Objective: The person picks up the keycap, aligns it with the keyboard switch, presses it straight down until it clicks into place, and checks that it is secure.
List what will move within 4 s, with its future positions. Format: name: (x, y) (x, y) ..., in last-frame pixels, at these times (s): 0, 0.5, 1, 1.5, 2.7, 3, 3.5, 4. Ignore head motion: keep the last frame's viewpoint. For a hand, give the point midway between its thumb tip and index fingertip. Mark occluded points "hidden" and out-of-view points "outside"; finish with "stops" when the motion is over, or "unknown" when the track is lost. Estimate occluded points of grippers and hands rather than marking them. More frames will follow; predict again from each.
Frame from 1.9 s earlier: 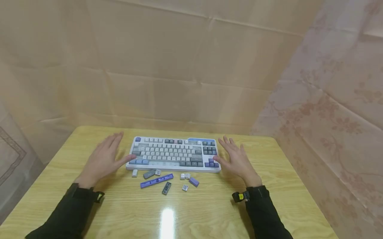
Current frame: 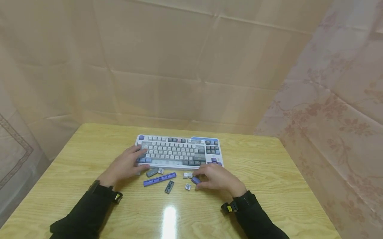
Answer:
short wide purple keycap: (196, 181) (196, 180) (196, 180) (201, 157) (200, 147) stops
right hand: (194, 183) (195, 182) (196, 181) (202, 159) (200, 147) stops

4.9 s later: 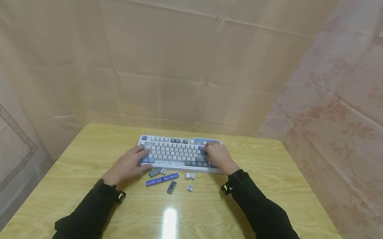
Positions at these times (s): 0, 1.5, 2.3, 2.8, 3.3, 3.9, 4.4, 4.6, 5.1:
right hand: (206, 151) (201, 158) (200, 158) (195, 161) (190, 177) (190, 178) (190, 178) (190, 178) (192, 175)

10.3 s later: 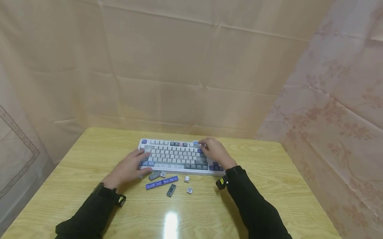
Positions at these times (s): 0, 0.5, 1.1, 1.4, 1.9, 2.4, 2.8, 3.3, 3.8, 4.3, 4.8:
small white keycap: (187, 179) (187, 179) (187, 179) (187, 179) (187, 178) (187, 179) (187, 178) (187, 178) (188, 177) (191, 168) (195, 153)
right hand: (199, 146) (191, 162) (185, 178) (185, 180) (185, 181) (185, 181) (185, 181) (185, 181) (186, 178) (190, 169) (194, 155)

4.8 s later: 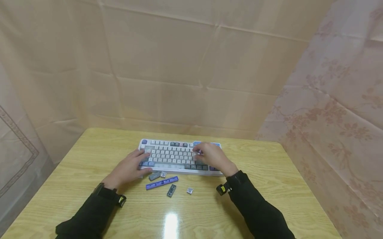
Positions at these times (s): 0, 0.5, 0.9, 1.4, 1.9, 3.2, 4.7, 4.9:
small white keycap: (195, 153) (197, 145) stops
right hand: (194, 155) (196, 145) stops

